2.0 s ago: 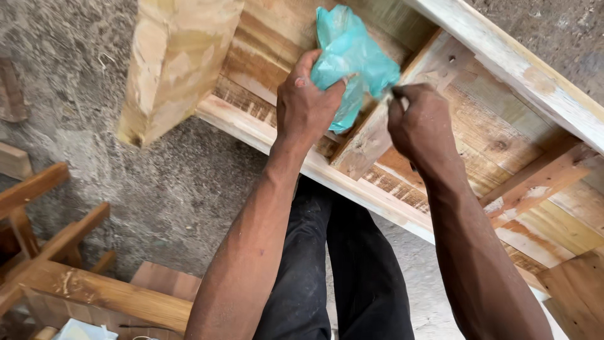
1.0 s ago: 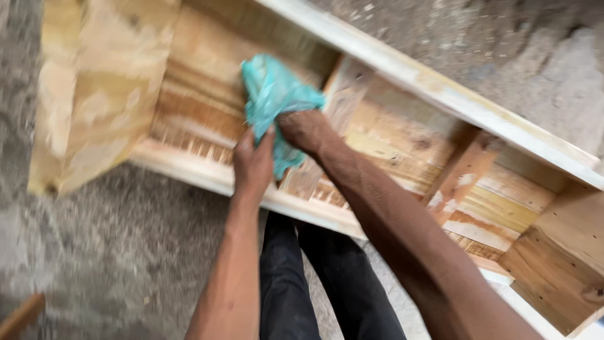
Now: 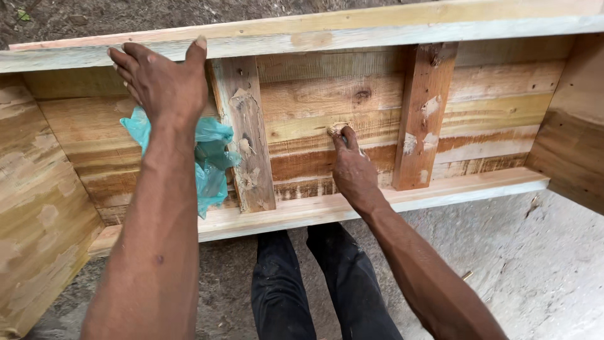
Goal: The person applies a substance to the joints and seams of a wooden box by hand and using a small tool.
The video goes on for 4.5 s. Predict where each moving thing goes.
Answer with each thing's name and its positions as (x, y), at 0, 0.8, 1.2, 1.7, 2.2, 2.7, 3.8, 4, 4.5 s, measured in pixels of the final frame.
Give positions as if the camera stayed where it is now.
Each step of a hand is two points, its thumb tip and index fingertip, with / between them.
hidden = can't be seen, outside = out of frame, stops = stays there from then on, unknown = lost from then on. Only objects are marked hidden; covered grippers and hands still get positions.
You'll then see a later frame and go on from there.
putty knife with wooden handle: (343, 140) (350, 141) (352, 141) (350, 181) (340, 179) (331, 173) (439, 212) (442, 242) (472, 158)
left hand: (202, 42)/(123, 48) (259, 110)/(237, 45) (251, 104)/(235, 46) (251, 99)/(233, 37) (242, 94)/(230, 46) (238, 94)/(229, 45) (333, 90)/(280, 59) (340, 68)/(278, 51) (353, 97)/(302, 55)
right hand: (348, 156)/(333, 133) (343, 163)/(337, 148) (347, 157)/(340, 146) (344, 189)/(342, 179) (343, 194)/(337, 184) (328, 185)/(322, 177) (439, 215)/(439, 204) (447, 235)/(443, 221) (485, 148)/(483, 137)

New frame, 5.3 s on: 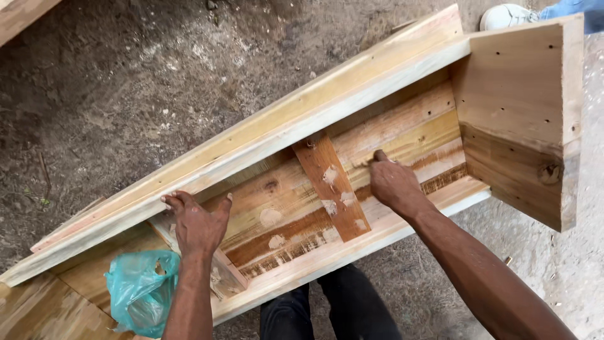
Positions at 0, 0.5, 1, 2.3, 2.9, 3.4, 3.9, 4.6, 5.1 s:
putty knife with wooden handle: (375, 162) (382, 159) (373, 142) (438, 122) (452, 108) (444, 108) (444, 114) (458, 124) (438, 132)
left hand: (231, 201)/(178, 194) (238, 167)/(185, 187) (237, 160)/(184, 187) (370, 138)/(367, 95) (368, 136)/(373, 89) (369, 134)/(375, 88) (368, 132)/(376, 86) (376, 131)/(377, 87) (376, 131)/(374, 87)
right hand: (378, 179)/(369, 170) (386, 172)/(374, 158) (376, 160)/(365, 141) (441, 140)/(428, 129) (449, 119)/(440, 111) (448, 123)/(438, 110) (443, 123)/(436, 118) (456, 129)/(446, 129) (434, 112)/(433, 119)

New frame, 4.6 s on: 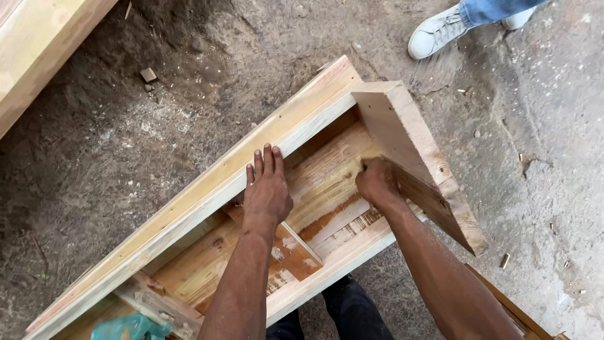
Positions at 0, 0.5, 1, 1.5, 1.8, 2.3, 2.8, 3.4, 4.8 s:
putty knife with wooden handle: (364, 167) (361, 170) (328, 184) (345, 290) (376, 256) (353, 227) (352, 230) (334, 261) (242, 292)
left hand: (280, 194)/(276, 153) (282, 192)/(274, 153) (273, 196)/(274, 152) (280, 237)/(279, 199) outside/(286, 322) outside outside outside (279, 327)/(288, 319)
right hand: (360, 175)/(358, 171) (352, 152)/(355, 157) (317, 203)/(320, 202) (335, 295)/(339, 284) (370, 267)/(378, 245) (343, 230)/(366, 229) (348, 233)/(366, 235) (328, 269)/(344, 253) (252, 304)/(257, 292)

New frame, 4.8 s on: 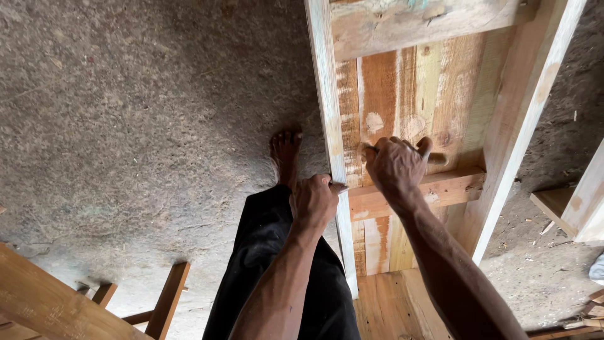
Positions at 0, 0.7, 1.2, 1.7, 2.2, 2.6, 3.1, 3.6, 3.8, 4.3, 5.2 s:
putty knife with wooden handle: (404, 155) (410, 127) (415, 111) (410, 85) (407, 99) (374, 128) (366, 170) (405, 264) (410, 316) outside outside
left hand: (344, 184)/(332, 185) (328, 179)/(333, 135) (326, 180)/(336, 133) (335, 182)/(337, 134) (330, 182)/(338, 134) (330, 178)/(336, 134) (336, 178)/(336, 133) (340, 196)/(331, 140) (339, 204)/(336, 172) (351, 314)/(344, 292) outside
right hand: (368, 145)/(377, 157) (375, 124)/(381, 132) (377, 108)/(384, 114) (372, 82)/(381, 88) (374, 86)/(384, 98) (365, 139)/(356, 130) (357, 184)/(353, 170) (398, 269)/(405, 253) (407, 327)/(415, 315) outside outside

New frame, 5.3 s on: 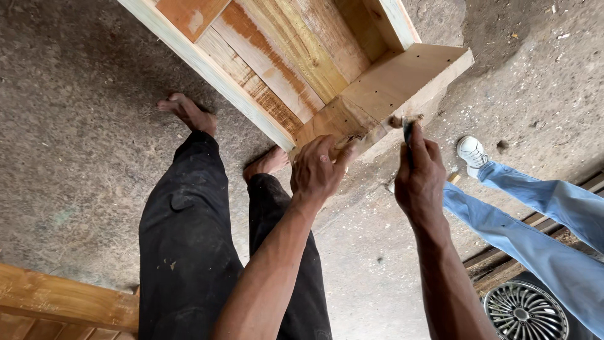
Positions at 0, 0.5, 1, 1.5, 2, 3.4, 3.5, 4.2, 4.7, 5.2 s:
putty knife with wooden handle: (410, 137) (416, 154) (422, 147) (405, 138) (404, 161) (421, 173) (421, 162) (436, 118) (457, 86) (434, 135)
left hand: (351, 146)/(336, 151) (335, 136)/(332, 149) (334, 139)/(333, 148) (335, 139)/(332, 151) (330, 137)/(331, 152) (326, 139)/(327, 137) (325, 139)/(326, 138) (326, 137)/(328, 139) (322, 134)/(325, 138) (320, 138)/(322, 135)
right hand: (405, 145)/(412, 120) (402, 141)/(399, 127) (412, 148)/(407, 132) (401, 148)/(404, 126) (391, 136)/(387, 126) (400, 147)/(397, 139) (407, 137)/(404, 127) (447, 135)/(415, 113) (460, 107)/(442, 99) (430, 142)/(425, 122)

